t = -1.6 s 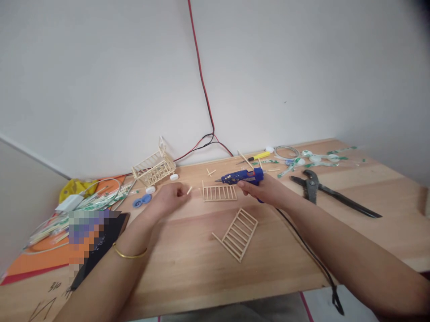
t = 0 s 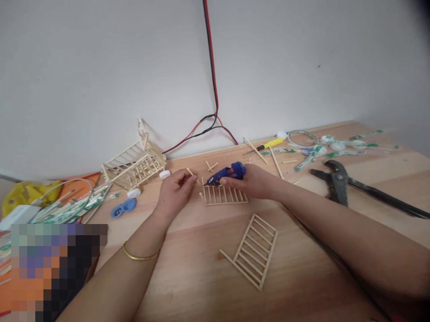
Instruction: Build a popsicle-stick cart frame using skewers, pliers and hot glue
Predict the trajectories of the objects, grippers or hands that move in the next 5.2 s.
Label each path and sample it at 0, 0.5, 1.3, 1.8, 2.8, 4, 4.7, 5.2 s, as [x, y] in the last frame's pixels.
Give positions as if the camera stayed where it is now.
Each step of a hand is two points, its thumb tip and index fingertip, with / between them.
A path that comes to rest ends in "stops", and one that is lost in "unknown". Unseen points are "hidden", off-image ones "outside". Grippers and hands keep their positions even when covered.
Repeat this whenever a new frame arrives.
blue hot glue gun: [226, 174] [226, 174] [228, 172] [230, 170] hidden [240, 159] [245, 153] [244, 154]
short wooden skewer piece: [191, 173] [191, 173] [193, 174] [195, 175] [196, 176] [199, 177] stops
left hand: [196, 178]/[198, 178] [197, 177]/[198, 179] [199, 179]/[201, 179] [200, 179]/[202, 180] [201, 180]/[203, 182] stops

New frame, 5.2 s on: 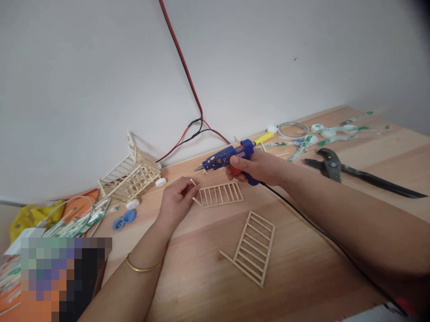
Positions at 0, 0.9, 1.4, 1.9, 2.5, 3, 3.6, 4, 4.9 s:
blue hot glue gun: [228, 157] [234, 151] [281, 192] [316, 250] [307, 224] [352, 283] hidden hidden hidden
ladder-shaped wooden stick panel: [254, 248] [254, 248] [254, 248] [254, 248] [254, 248] [254, 248] [255, 253] [254, 242] [250, 207]
left hand: [197, 187]/[199, 189] [195, 191]/[196, 177] [162, 175]/[172, 184] [155, 183]/[163, 207] [174, 201]/[174, 219] [175, 201]/[174, 220] [175, 203]/[175, 221] [172, 203]/[174, 217] [213, 212]/[193, 180]
right hand: [229, 159]/[232, 178] [230, 157]/[235, 170] [273, 188]/[279, 181] [301, 215]/[301, 204] [303, 209]/[294, 189] [310, 218]/[296, 200] [273, 264]/[242, 244] [281, 262]/[249, 235] [263, 228]/[243, 201]

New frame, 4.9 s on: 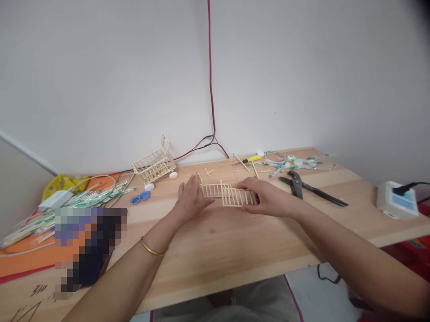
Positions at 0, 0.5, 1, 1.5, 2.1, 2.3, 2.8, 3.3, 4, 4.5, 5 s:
blue hot glue gun: [257, 196] [257, 196] [257, 196] [265, 192] [252, 151] [230, 151] [223, 153] [218, 157] stops
ladder-shaped wooden stick panel: [239, 196] [239, 219] stops
left hand: [212, 198]/[201, 174] [211, 200]/[201, 174] [210, 202]/[201, 176] [210, 202]/[202, 176] [211, 204]/[202, 177] [211, 204]/[202, 176] [212, 206]/[202, 176] stops
right hand: [245, 206]/[235, 189] [248, 232]/[235, 209] [227, 182]/[220, 174] [274, 204]/[263, 186] [248, 164]/[248, 158] [227, 164]/[229, 172] [222, 169]/[215, 168] [219, 168]/[218, 176] [218, 168]/[221, 177] stops

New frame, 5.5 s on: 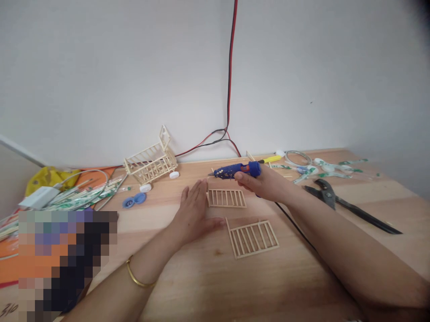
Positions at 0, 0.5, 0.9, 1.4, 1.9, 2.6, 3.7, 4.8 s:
blue hot glue gun: [237, 171] [243, 165] [256, 159] [264, 162] [242, 177] [238, 182] [243, 175] [239, 170]
right hand: [233, 174]/[230, 181] [240, 168]/[244, 180] [263, 161]/[246, 175] [280, 167]/[246, 180] [241, 181]/[252, 196] [235, 188]/[250, 196] [244, 178]/[253, 193] [235, 172]/[243, 185]

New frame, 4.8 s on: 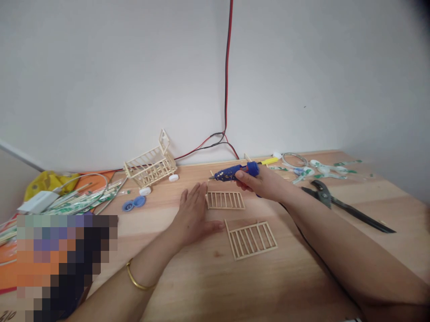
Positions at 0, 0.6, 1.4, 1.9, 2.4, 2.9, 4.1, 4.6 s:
blue hot glue gun: [236, 173] [235, 173] [270, 185] [292, 209] [283, 214] stops
ladder-shaped wooden stick panel: [253, 240] [253, 240] [253, 240] [253, 240] [253, 244] [226, 187] stops
right hand: [233, 174]/[241, 187] [231, 173]/[239, 186] [267, 201]/[276, 190] [295, 233]/[284, 218] [262, 264]/[245, 233] [229, 198]/[220, 179] [226, 194]/[214, 178] [226, 194]/[214, 177]

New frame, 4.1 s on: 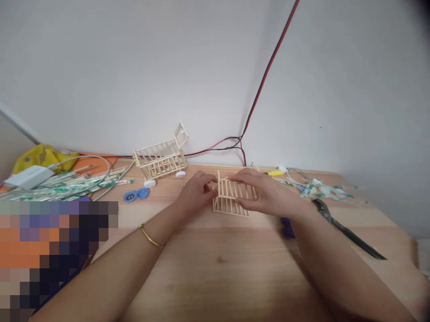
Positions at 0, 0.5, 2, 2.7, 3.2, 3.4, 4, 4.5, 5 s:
left hand: [217, 190]/[219, 185] [215, 190]/[213, 192] [216, 189]/[215, 191] [215, 188]/[214, 190] [215, 187]/[218, 189] [215, 187]/[215, 191] [206, 186]/[212, 185] [203, 175]/[207, 178] [200, 174]/[206, 171]

